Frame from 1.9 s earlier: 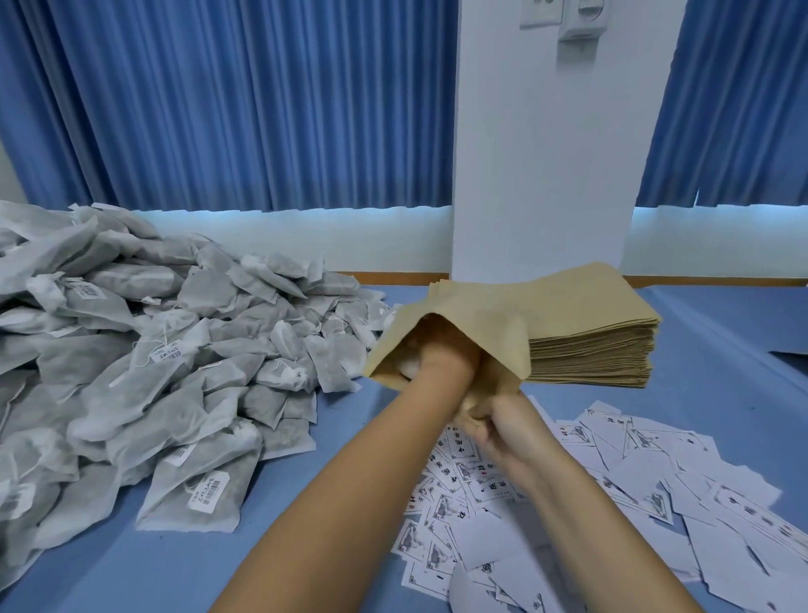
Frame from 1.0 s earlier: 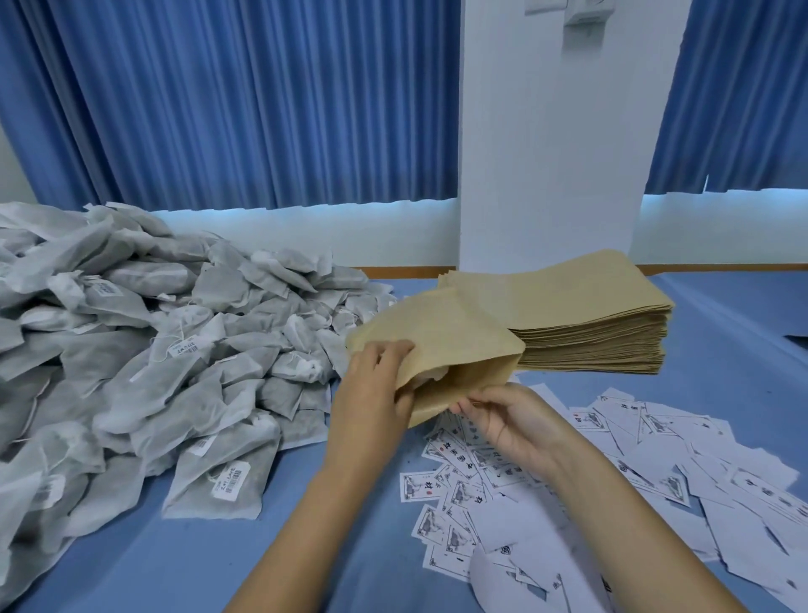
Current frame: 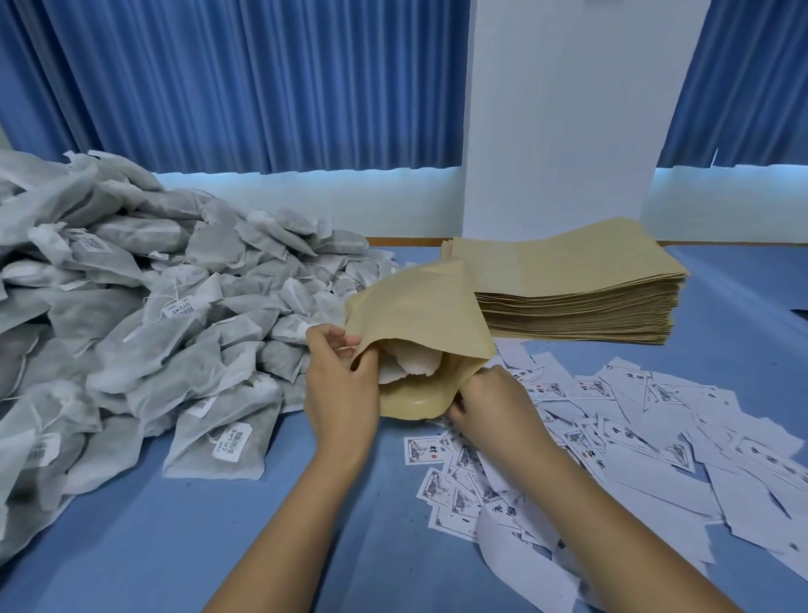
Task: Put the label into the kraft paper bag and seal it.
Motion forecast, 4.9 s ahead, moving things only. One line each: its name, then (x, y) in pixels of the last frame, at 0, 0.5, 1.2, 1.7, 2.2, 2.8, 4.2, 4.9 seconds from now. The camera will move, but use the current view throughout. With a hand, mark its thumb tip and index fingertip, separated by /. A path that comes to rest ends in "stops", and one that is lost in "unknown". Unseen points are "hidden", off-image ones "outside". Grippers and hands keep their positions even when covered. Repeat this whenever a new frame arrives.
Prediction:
kraft paper bag: (419, 326) (430, 303) (447, 320) (453, 316) (420, 315) (422, 319) (411, 334) (413, 338)
white sachets: (408, 360) (420, 323) hidden hidden hidden hidden hidden hidden
printed paper label: (443, 395) (439, 360) hidden hidden hidden hidden hidden hidden
left hand: (365, 346)/(346, 334) (371, 346)/(369, 329) (419, 366)/(417, 370) (416, 361)/(411, 367) (380, 360)/(411, 312) (361, 341)/(333, 325) (419, 362)/(428, 372) (427, 378)/(438, 380)
right hand: (455, 393)/(470, 403) (446, 345)/(438, 347) (443, 355)/(440, 354) (430, 355)/(427, 362) (519, 314)/(520, 377) (487, 354)/(485, 350) (491, 357)/(489, 354) (469, 361)/(478, 371)

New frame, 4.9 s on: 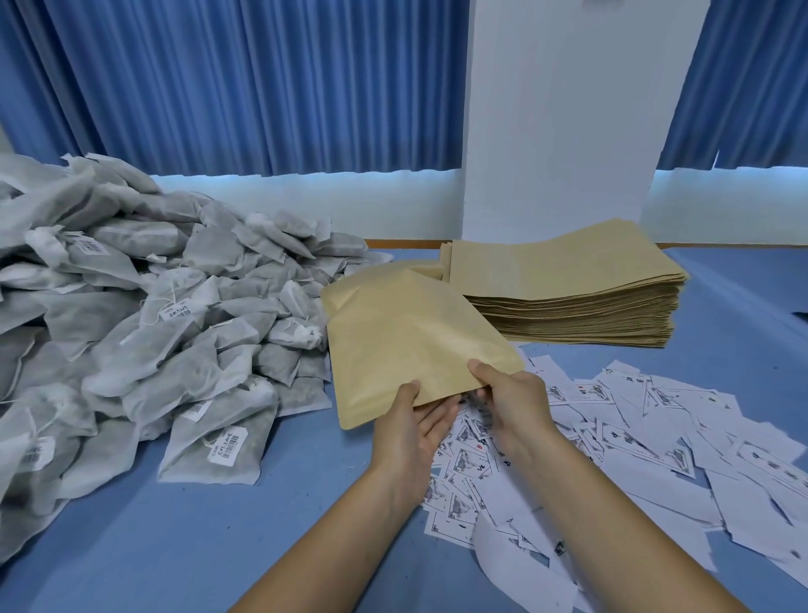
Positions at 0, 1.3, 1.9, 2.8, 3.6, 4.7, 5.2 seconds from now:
kraft paper bag: (410, 341) (415, 339) (419, 336) (420, 328) (422, 326) (403, 339) (410, 317)
left hand: (424, 382)/(436, 384) (431, 384)/(433, 395) (412, 376)/(404, 373) (392, 378)/(417, 389) (409, 378)/(439, 401) (413, 366)/(432, 377) (463, 341)/(454, 324)
right hand: (467, 364)/(476, 374) (431, 379)/(442, 394) (442, 372)/(446, 385) (431, 376)/(430, 379) (469, 361)/(468, 357) (496, 369)/(490, 362) (500, 353)/(486, 318)

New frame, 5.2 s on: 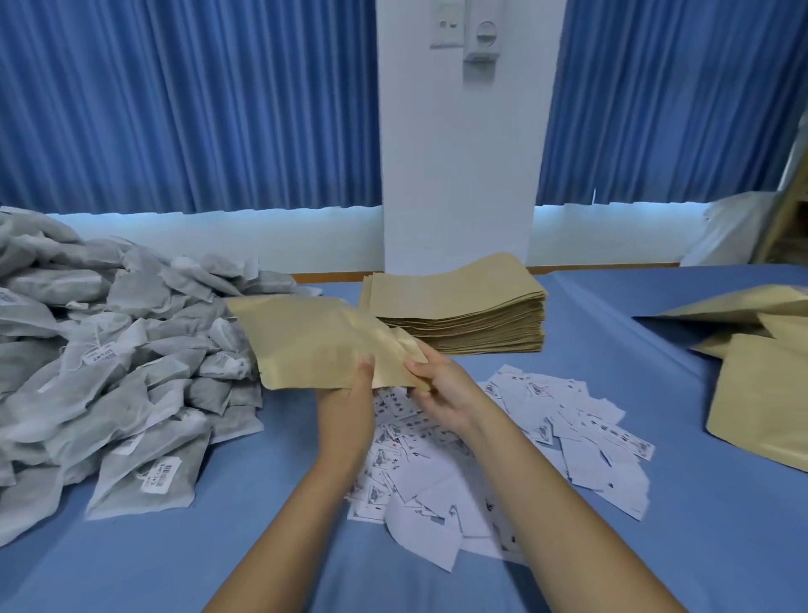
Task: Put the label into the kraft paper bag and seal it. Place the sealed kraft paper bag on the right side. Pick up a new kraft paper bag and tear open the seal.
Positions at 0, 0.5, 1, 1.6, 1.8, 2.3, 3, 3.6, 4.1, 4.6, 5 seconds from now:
kraft paper bag: (326, 341) (369, 319) (584, 253) (674, 315) stops
kraft paper bag: (454, 289) (454, 289) (454, 289) (454, 289) (454, 289) (446, 295) (432, 347) (403, 327) stops
left hand: (368, 356)/(361, 343) (427, 354)/(449, 353) (658, 304)/(665, 309) (584, 358)/(579, 353) (471, 333)/(463, 319) (396, 341)/(407, 327) (330, 333)/(331, 324) (379, 371)/(390, 378) (400, 369)/(411, 372) (410, 375)/(418, 371) (401, 384)/(415, 382)
right hand: (401, 364)/(390, 337) (461, 373)/(451, 341) (716, 324)/(716, 294) (566, 366)/(563, 361) (486, 377)/(482, 373) (484, 385)/(471, 381) (494, 350)/(481, 351) (449, 351)/(486, 327) (424, 370)/(423, 372) (421, 374)/(413, 376) (411, 377)/(411, 382)

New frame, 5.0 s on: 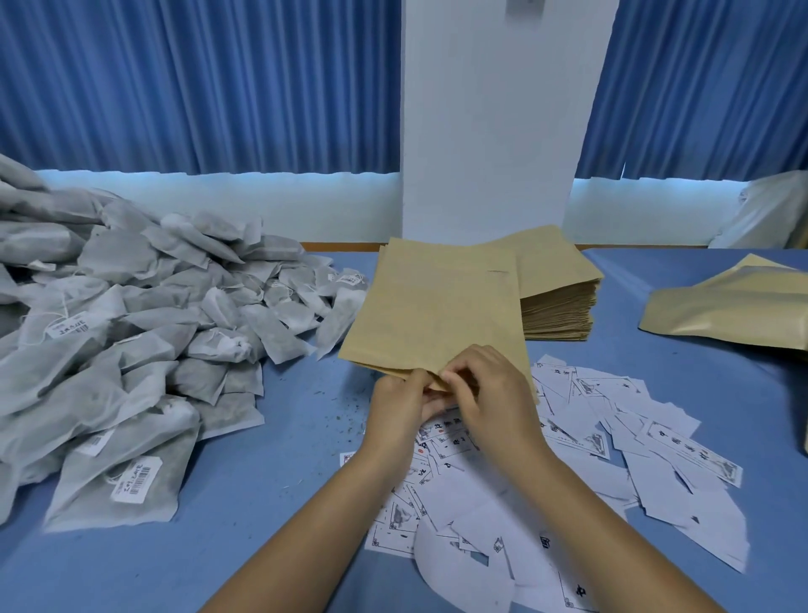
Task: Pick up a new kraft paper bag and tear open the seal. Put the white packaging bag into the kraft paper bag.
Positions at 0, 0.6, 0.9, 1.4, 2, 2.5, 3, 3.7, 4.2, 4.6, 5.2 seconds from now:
kraft paper bag: (439, 308) (432, 315) (431, 309) (429, 315) (432, 273) (419, 302) (386, 316) (400, 311) (400, 312) (413, 296) (423, 300)
white sachets: (217, 359) (217, 359) (217, 359) (217, 359) (217, 359) (217, 359) (217, 359) (215, 361) (276, 357) (305, 385) (310, 383)
left hand: (432, 378)/(450, 377) (432, 376)/(450, 387) (431, 380)/(450, 394) (435, 389)/(452, 384) (400, 383)/(415, 379) (405, 343)/(424, 339) (407, 332)/(399, 320) (287, 379)/(249, 333) (293, 364)/(291, 330) (307, 433)/(319, 361) (295, 395)/(300, 365)
right hand: (446, 371)/(446, 377) (462, 397)/(449, 385) (459, 400)/(449, 388) (457, 369)/(448, 376) (460, 340)/(446, 339) (431, 343)/(431, 346) (450, 326)/(429, 329) (426, 331)/(410, 320) (431, 335)/(409, 314) (459, 315)/(441, 293) (458, 320)/(440, 299)

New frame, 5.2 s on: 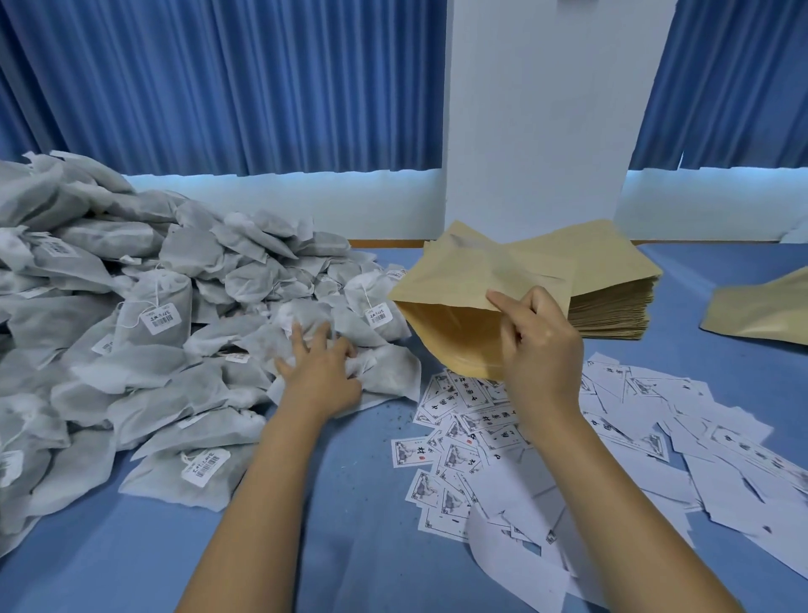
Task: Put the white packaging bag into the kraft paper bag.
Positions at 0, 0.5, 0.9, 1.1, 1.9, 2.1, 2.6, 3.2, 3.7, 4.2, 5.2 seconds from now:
kraft paper bag: (477, 293) (479, 293) (480, 298) (480, 300) (484, 310) (467, 307) (479, 315) (475, 316) (472, 307) (386, 307) (389, 331)
white sachets: (360, 373) (381, 371) (381, 364) (326, 348) (449, 371) (456, 367) (476, 357) (470, 361) hidden hidden hidden
white sachets: (304, 319) (304, 319) (304, 319) (304, 319) (304, 319) (304, 319) (316, 322) (370, 383) (465, 390) hidden hidden
left hand: (346, 383)/(351, 356) (407, 388)/(401, 342) (388, 384)/(386, 337) (340, 358)/(329, 318) (455, 336)/(470, 345) (454, 339)/(463, 346) (343, 310)/(345, 310) (373, 361)/(370, 343) (483, 383)/(486, 387) (447, 300)/(446, 280) (438, 393)/(408, 325)
right hand: (511, 314)/(492, 292) (514, 315)/(494, 294) (510, 321)/(491, 300) (503, 325)/(487, 303) (473, 325)/(450, 309) (471, 335)/(449, 322) (507, 317)/(487, 291) (503, 324)/(483, 298) (496, 322)/(470, 301) (458, 286)/(422, 283) (519, 424)/(505, 397)

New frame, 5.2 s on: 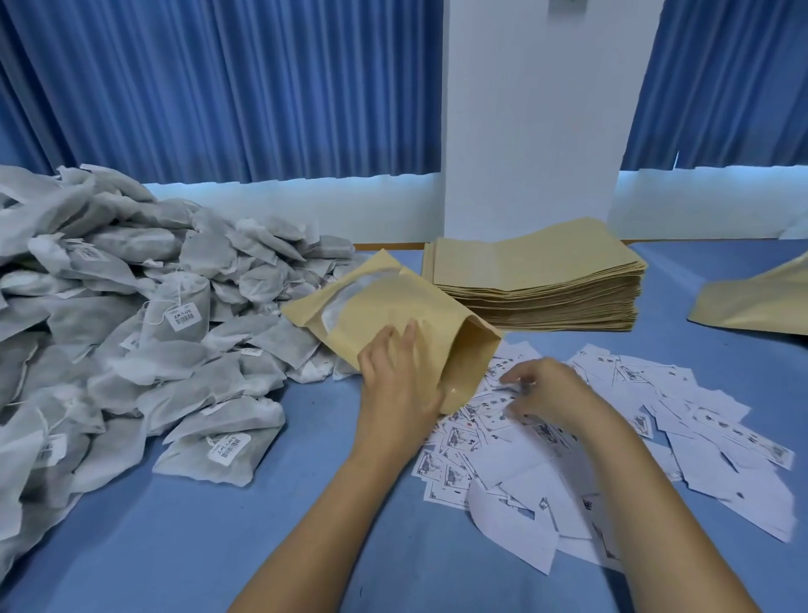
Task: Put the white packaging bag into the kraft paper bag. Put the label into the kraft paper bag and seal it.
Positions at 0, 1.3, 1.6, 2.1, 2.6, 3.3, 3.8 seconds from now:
kraft paper bag: (394, 322) (395, 333) (397, 331) (401, 336) (406, 328) (399, 341) (402, 337)
printed paper label: (515, 387) (416, 377) (421, 373) hidden hidden (421, 385) (434, 361)
left hand: (439, 378)/(411, 316) (384, 374)/(390, 304) (387, 379)/(400, 311) (413, 379)/(414, 304) (390, 367)/(406, 327) (459, 447)/(445, 424) (462, 427)/(470, 403)
right hand: (515, 407)/(502, 383) (425, 399)/(424, 390) (438, 389)/(436, 399) (422, 404)/(419, 387) (409, 387)/(418, 381) (449, 376)/(446, 385) (458, 387)/(466, 384)

